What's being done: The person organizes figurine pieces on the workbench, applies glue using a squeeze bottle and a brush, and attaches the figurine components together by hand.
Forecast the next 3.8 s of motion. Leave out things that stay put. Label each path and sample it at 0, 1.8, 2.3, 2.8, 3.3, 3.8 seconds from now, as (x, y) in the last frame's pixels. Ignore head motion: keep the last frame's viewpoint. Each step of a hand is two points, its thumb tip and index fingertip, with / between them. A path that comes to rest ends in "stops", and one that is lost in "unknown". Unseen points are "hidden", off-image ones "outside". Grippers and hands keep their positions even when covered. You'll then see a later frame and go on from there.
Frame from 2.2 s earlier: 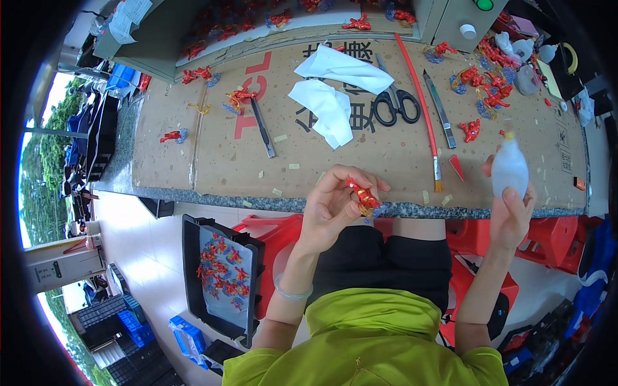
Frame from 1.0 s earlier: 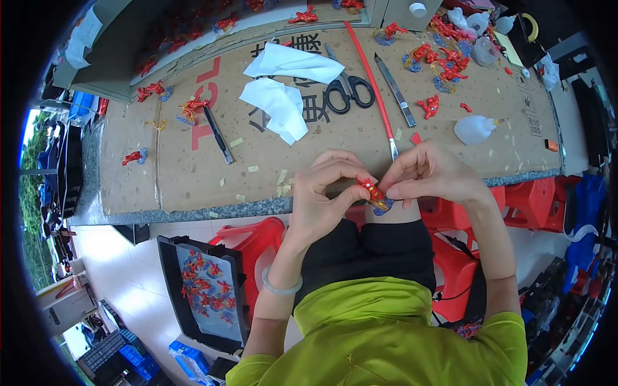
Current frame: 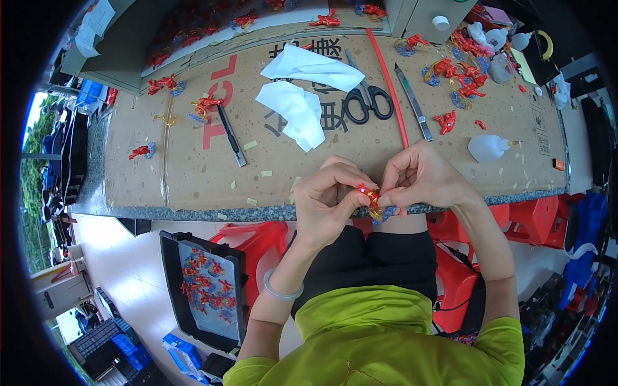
left hand: (373, 198)/(369, 185) (368, 193)/(360, 160) (368, 193)/(362, 162) stops

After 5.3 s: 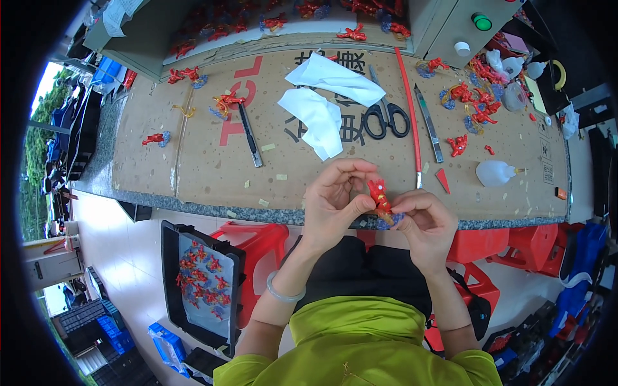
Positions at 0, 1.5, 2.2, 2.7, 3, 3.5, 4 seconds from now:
red figurine with gold and blue base: (382, 204) (367, 205) (375, 216) (378, 223) (383, 222) (229, 255) hidden
long red-handled brush: (412, 116) (412, 116) (474, 171) (503, 195) (507, 183) (461, 119) (424, 115)
left hand: (378, 203)/(371, 166) (361, 209)/(370, 199) (369, 221)/(374, 220) (371, 227)/(372, 223) (376, 227)/(373, 220) (228, 260)/(218, 253) (234, 302)/(228, 301)
right hand: (393, 220)/(398, 205) (425, 185)/(430, 169) (419, 196)/(424, 182) (439, 204)/(448, 190) (435, 202)/(441, 192) (452, 160)/(453, 137) (462, 180)/(468, 154)

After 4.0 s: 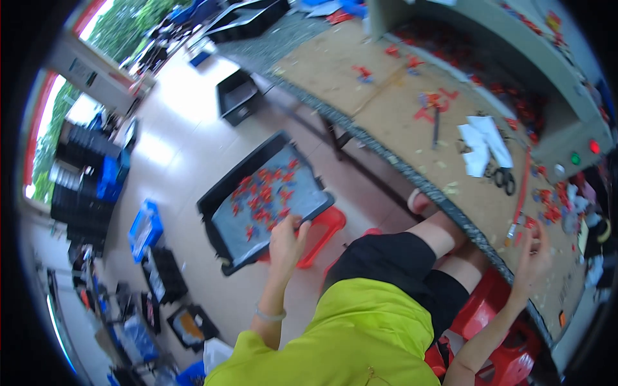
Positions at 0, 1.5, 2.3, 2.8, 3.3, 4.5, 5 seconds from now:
red figurine with gold and blue base: hidden hidden (504, 213) (501, 227) (500, 229) (499, 227) (493, 225)
left hand: (307, 224)/(299, 221) (397, 229)/(401, 222) (500, 222)/(502, 211) (494, 235)/(496, 228) (492, 233)/(493, 225) (495, 217)/(493, 212) (489, 230)/(494, 200)
right hand: (531, 234)/(540, 222) (505, 77)/(508, 74) (513, 234)/(520, 223) (516, 236)/(514, 231) (519, 230)/(519, 221) (513, 232)/(512, 222) (503, 222)/(495, 221)

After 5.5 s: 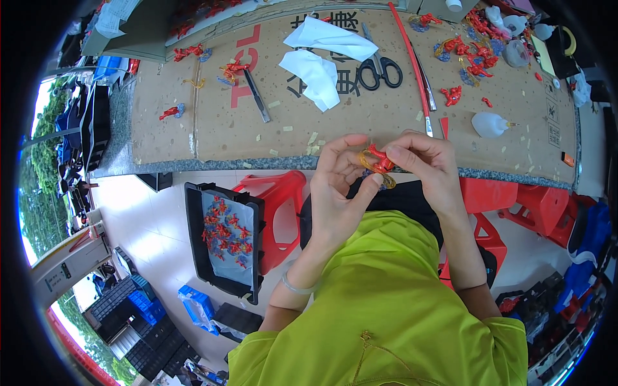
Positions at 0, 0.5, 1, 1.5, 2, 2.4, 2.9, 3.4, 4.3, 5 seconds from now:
white squeeze glue bottle: (490, 124) (490, 124) (490, 124) (490, 124) (490, 124) (490, 124) (495, 129) (465, 182) (457, 182) (444, 203)
red figurine with gold and blue base: (380, 165) (381, 164) (398, 155) (395, 166) (391, 163) (394, 159) (401, 158) (392, 153) (393, 156) (384, 153)
left hand: (378, 176)/(361, 138) (381, 175)/(364, 140) (381, 169)/(374, 141) (387, 171)/(377, 142) (384, 172)/(377, 142) (390, 167)/(399, 147) (398, 171)/(402, 145) (387, 168)/(389, 141) (389, 173)/(389, 143) (379, 168)/(381, 146)
right hand: (393, 152)/(384, 154) (395, 152)/(387, 152) (410, 137)/(399, 145) (402, 140)/(398, 158) (408, 138)/(401, 157) (490, 139)/(525, 135) (484, 127)/(497, 109) (461, 190)/(460, 173) (446, 189)/(455, 169) (425, 205)/(450, 183)

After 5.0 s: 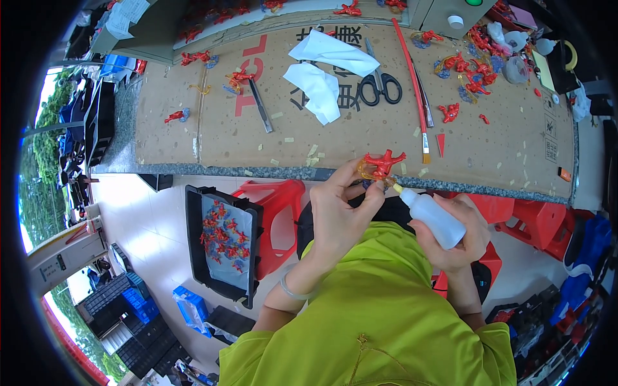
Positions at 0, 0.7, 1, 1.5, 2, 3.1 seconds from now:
white squeeze glue bottle: (435, 218) (490, 171) (496, 162) (501, 161) stops
red figurine with gold and blue base: (380, 168) (386, 175) (389, 173) (388, 181) (388, 205) (373, 199)
left hand: (375, 183)/(378, 162) (379, 188)/(391, 167) (386, 190)/(393, 167) (385, 191)/(388, 169) (387, 207)/(393, 188) (381, 214)/(387, 191)
right hand: (417, 219)/(442, 200) (481, 179)/(484, 152) (484, 163)/(489, 142) (490, 159)/(492, 142) stops

